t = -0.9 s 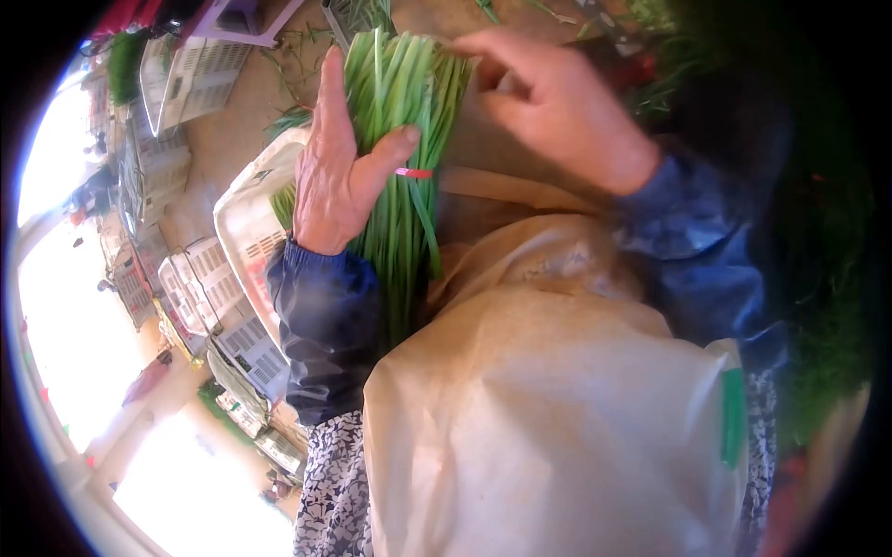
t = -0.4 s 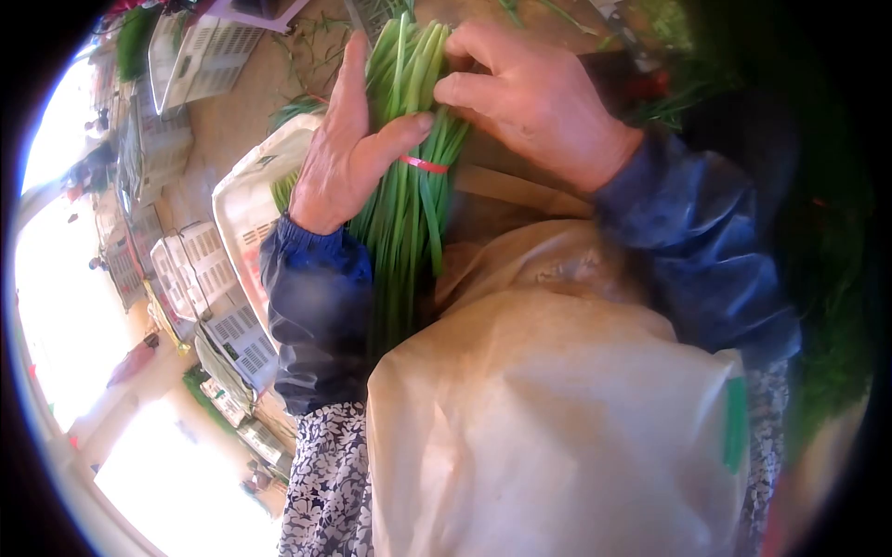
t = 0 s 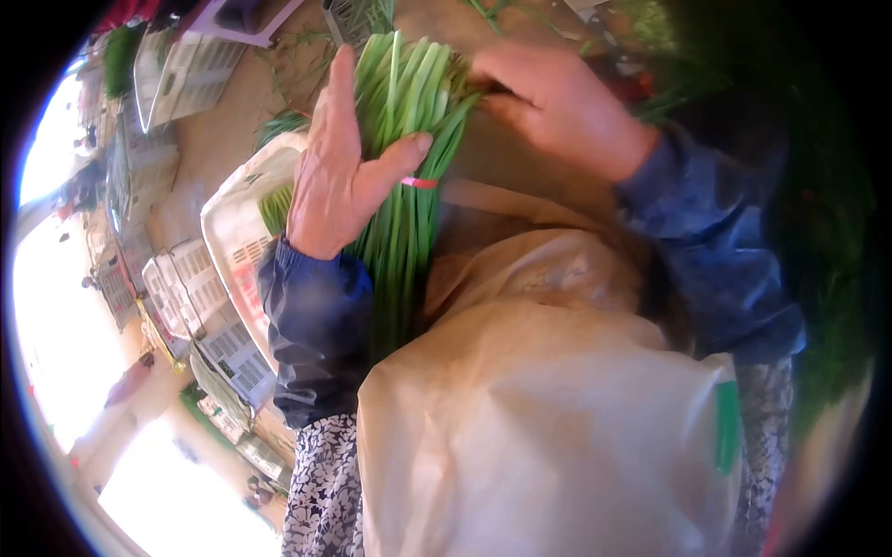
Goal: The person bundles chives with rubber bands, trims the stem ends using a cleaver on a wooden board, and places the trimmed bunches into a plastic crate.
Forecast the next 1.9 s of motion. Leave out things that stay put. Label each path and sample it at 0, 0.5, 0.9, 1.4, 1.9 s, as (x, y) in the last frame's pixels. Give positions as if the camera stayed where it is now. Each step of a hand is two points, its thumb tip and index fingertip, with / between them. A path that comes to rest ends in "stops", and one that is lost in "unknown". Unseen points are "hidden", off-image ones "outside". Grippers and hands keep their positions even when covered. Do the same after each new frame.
left hand: (427, 147)/(341, 55) (425, 149)/(344, 59) (426, 150)/(339, 59) (424, 152)/(329, 66) (434, 179)/(349, 56)
right hand: (489, 102)/(481, 82) (518, 66)/(519, 54) (453, 103)/(467, 69) (446, 97)/(457, 87) (486, 50)/(489, 45)

